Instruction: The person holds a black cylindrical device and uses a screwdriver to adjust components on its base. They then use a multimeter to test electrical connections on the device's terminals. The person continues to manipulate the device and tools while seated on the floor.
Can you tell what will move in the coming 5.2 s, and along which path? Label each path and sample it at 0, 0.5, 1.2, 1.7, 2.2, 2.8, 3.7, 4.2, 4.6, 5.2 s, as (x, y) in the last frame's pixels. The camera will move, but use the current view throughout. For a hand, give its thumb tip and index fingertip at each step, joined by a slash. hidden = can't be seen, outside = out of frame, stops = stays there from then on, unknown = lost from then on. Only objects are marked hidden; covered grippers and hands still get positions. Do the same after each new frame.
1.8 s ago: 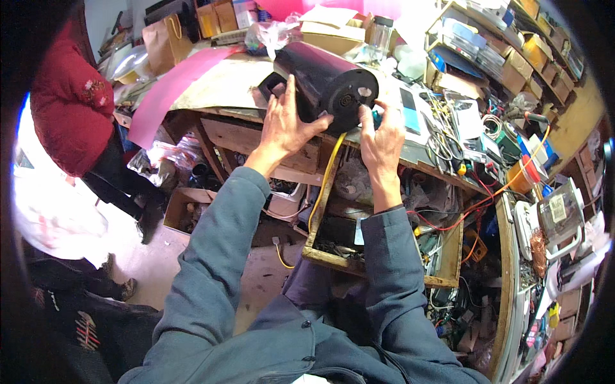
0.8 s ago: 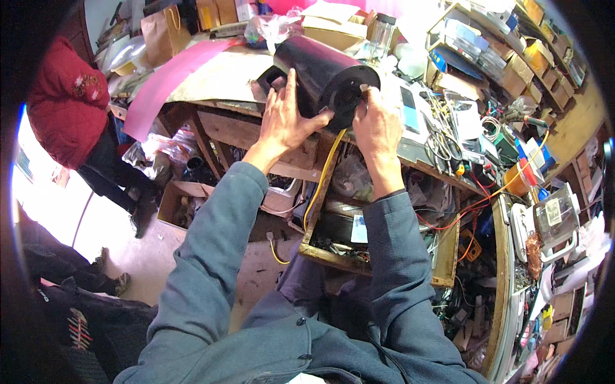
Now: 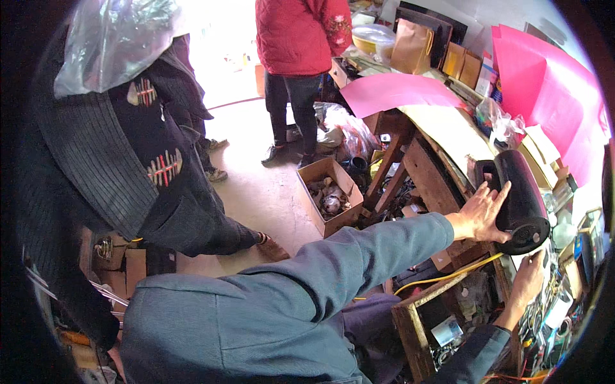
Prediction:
round black kettle base cover: (525, 235) (529, 244) (521, 233) (521, 232) (520, 232) (521, 231) (517, 223) (524, 237) stops
right hand: (528, 258)/(541, 248) (521, 265)/(535, 252) (522, 254)/(526, 243) (525, 237)/(534, 231) (530, 231)/(530, 233) (543, 231)/(541, 230) (534, 235)/(543, 233) (536, 239)/(544, 236) stops

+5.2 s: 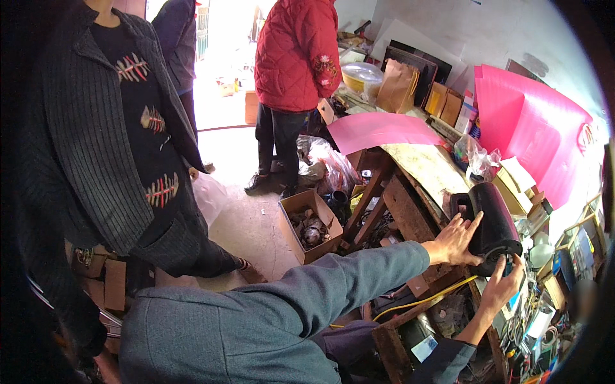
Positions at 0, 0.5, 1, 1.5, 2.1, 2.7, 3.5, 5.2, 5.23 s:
round black kettle base cover: (498, 257) (498, 257) (499, 258) (492, 251) (492, 253) (492, 252) (493, 238) (494, 249) (493, 249)
teal-handled screwdriver: (508, 265) (508, 259) (513, 259) (513, 260) (507, 274) (530, 287) (518, 306) stops
left hand: (476, 265)/(478, 207) (477, 264)/(478, 208) (481, 263)/(480, 207) (472, 259)/(474, 202) (474, 261)/(476, 202) (462, 258)/(473, 202) (463, 254)/(471, 200) (471, 256)/(474, 202) (471, 257)/(474, 202)
right hand: (506, 259)/(514, 255) (505, 256)/(512, 253) (509, 252)/(511, 254) (506, 258)/(513, 261) (505, 269)/(508, 273) (524, 291)/(529, 290) (477, 248)/(478, 247) (504, 297)/(512, 282) (504, 297)/(512, 282)

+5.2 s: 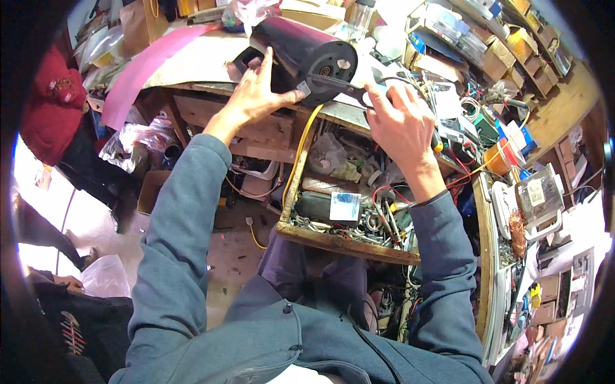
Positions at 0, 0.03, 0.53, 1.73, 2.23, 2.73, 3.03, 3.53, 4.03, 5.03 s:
black electric kettle: (299, 58) (299, 58) (299, 57) (297, 55) (295, 53) (302, 57) (300, 60) (298, 79) (301, 60) (299, 61)
round black kettle base cover: (329, 71) (328, 71) (328, 70) (331, 69) (358, 60) (390, 83) stops
large dark scissors: (354, 90) (353, 90) (348, 90) (315, 85) (314, 77) (401, 65) (424, 84) (420, 110) stops
multimeter probes with red and black leads: (386, 219) (386, 219) (386, 219) (386, 219) (386, 219) (386, 219) (386, 219) (386, 219) (388, 213) (369, 108)
left hand: (301, 97)/(265, 48) (302, 97)/(265, 48) (303, 98)/(266, 49) (296, 108)/(265, 51) (290, 111)/(266, 50) (288, 106)/(272, 48) (285, 104)/(269, 47) (275, 96)/(263, 45) stops
right hand: (374, 107)/(369, 87) (374, 107)/(369, 87) (368, 100)/(362, 84) (302, 107)/(330, 90) (334, 98)/(343, 80) (402, 82)/(409, 71) (426, 90)/(432, 79) (418, 109)/(422, 104) (386, 223)/(394, 216) (355, 98)/(352, 97)

